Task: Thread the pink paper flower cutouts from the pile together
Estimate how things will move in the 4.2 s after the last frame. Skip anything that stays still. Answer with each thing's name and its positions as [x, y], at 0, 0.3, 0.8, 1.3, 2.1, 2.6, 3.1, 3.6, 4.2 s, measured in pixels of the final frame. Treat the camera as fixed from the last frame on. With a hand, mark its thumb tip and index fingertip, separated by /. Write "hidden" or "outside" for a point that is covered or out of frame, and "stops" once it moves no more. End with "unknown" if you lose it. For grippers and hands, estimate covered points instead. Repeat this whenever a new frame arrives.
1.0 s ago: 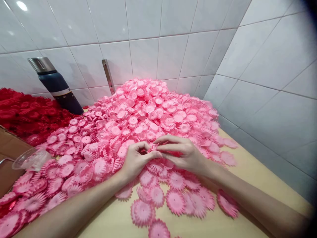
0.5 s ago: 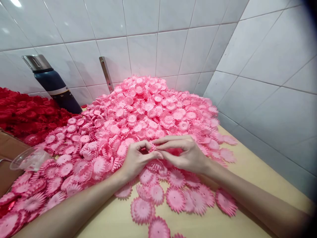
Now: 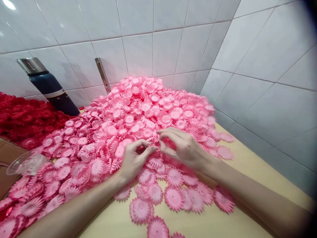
left hand: [157, 147]/[157, 150] [157, 146]/[157, 148] [157, 146]/[156, 147] [155, 145]/[155, 146] [154, 143]/[153, 148] [152, 143]/[147, 156] [154, 145]/[150, 158] [158, 146]/[151, 156] [157, 147]/[155, 148]
right hand: [160, 144]/[158, 143] [163, 140]/[162, 140] [159, 141]/[158, 144] [161, 130]/[161, 134] [163, 132]/[164, 130] [155, 149]/[154, 143] [153, 154]/[151, 150] [157, 139]/[158, 141] [161, 135]/[165, 130]

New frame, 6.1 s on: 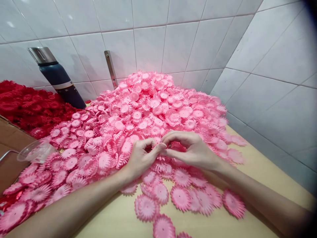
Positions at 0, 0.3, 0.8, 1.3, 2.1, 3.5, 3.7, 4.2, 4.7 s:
left hand: [165, 143]/[158, 155] [168, 145]/[164, 144] [165, 144]/[158, 155] [164, 144]/[154, 158] [164, 142]/[156, 154] [167, 143]/[159, 155] [167, 144]/[159, 155] [166, 142]/[161, 152] [166, 142]/[158, 155]
right hand: [163, 152]/[160, 147] [166, 143]/[165, 142] [166, 147]/[163, 143] [163, 154]/[161, 149] [190, 114]/[191, 116] [165, 144]/[161, 143] [167, 139]/[164, 140] [166, 141]/[165, 141] [164, 144]/[165, 139]

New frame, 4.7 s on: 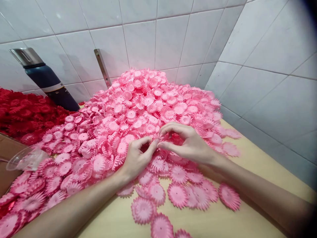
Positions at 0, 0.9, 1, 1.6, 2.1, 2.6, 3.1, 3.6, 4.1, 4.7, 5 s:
stack of pink paper flower cutouts: [156, 137] [154, 139] [153, 139] [154, 141] [157, 139] [154, 142] [155, 139] [157, 144] [153, 138] [159, 137] [158, 138]
left hand: [161, 141]/[154, 154] [160, 141]/[160, 143] [160, 140]/[158, 146] [160, 140]/[148, 154] [164, 143]/[157, 152] [164, 144]/[160, 145] [158, 139]/[158, 148] [165, 145]/[157, 157] [159, 140]/[155, 149] [159, 140]/[147, 156] [159, 141]/[150, 157]
right hand: [159, 143]/[160, 138] [172, 121]/[171, 115] [170, 125]/[168, 118] [158, 148]/[156, 145] [164, 134]/[162, 136] [171, 123]/[171, 118] [160, 144]/[157, 141] [177, 115]/[176, 118] [168, 128]/[165, 128] [161, 143]/[167, 142] [162, 144]/[158, 142]

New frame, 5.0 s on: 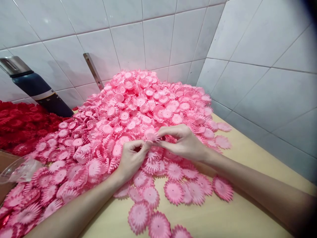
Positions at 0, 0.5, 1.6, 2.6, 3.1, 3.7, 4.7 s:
stack of pink paper flower cutouts: [151, 138] [144, 136] hidden hidden hidden hidden hidden
stack of pink paper flower cutouts: [174, 192] [174, 192] [162, 163] [153, 140] [152, 140] [148, 138] [152, 138]
left hand: [152, 141]/[145, 157] [148, 137]/[150, 138] [141, 145]/[139, 130] [156, 149]/[151, 135] [155, 148]/[154, 140] [152, 143]/[155, 135] [156, 145]/[157, 134]
right hand: [154, 143]/[151, 142] [160, 126]/[159, 120] [159, 160]/[160, 159] [156, 132]/[155, 132] [155, 133]/[156, 133] [153, 143]/[151, 138] [155, 138]/[154, 139]

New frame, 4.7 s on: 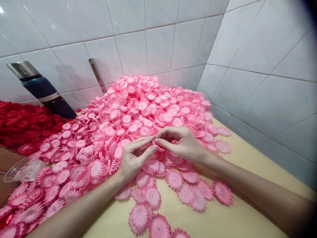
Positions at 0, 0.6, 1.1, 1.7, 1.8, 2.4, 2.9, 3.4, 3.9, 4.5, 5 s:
stack of pink paper flower cutouts: [154, 141] [153, 142] [156, 144] [155, 144] [157, 144] [157, 142] [154, 142] [153, 140] [151, 138] [144, 141] [146, 143]
left hand: [157, 148]/[158, 137] [159, 152]/[154, 133] [159, 153]/[156, 136] [159, 153]/[156, 135] [159, 154]/[159, 138] [154, 150]/[157, 142] [150, 148]/[152, 137] [151, 145]/[154, 138] [151, 145]/[151, 134] [147, 144]/[147, 138] [147, 146]/[148, 139]
right hand: [156, 141]/[155, 142] [154, 145]/[153, 145] [158, 149]/[156, 148] [158, 149]/[158, 152] [158, 150]/[160, 152] [163, 144]/[164, 146] [163, 146]/[161, 146] [158, 143]/[156, 141] [159, 139]/[158, 139] [164, 127]/[166, 124] [159, 135]/[158, 127]

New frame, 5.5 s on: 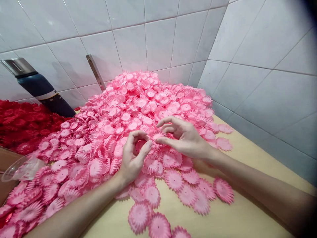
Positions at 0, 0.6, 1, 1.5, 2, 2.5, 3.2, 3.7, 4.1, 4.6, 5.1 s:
stack of pink paper flower cutouts: [142, 144] [145, 147] [148, 147] [143, 138] [142, 134] [146, 134] [147, 141] [145, 136] [143, 134] [144, 135] [147, 136]
left hand: [149, 142]/[148, 137] [157, 145]/[157, 147] [158, 148]/[161, 149] [146, 139]/[147, 143] [144, 136]/[144, 138] [148, 139]/[148, 140] [148, 143]/[150, 143] [148, 140]/[148, 139] [145, 139]/[146, 139] [146, 139]/[147, 140] [149, 141]/[150, 142]
right hand: [156, 140]/[156, 128] [156, 143]/[154, 137] [155, 142]/[157, 139] [158, 137]/[167, 134] [158, 133]/[157, 125] [156, 137]/[167, 132] [162, 127]/[165, 129] [155, 140]/[156, 127] [159, 134]/[165, 135] [160, 130]/[163, 125] [156, 138]/[158, 135]

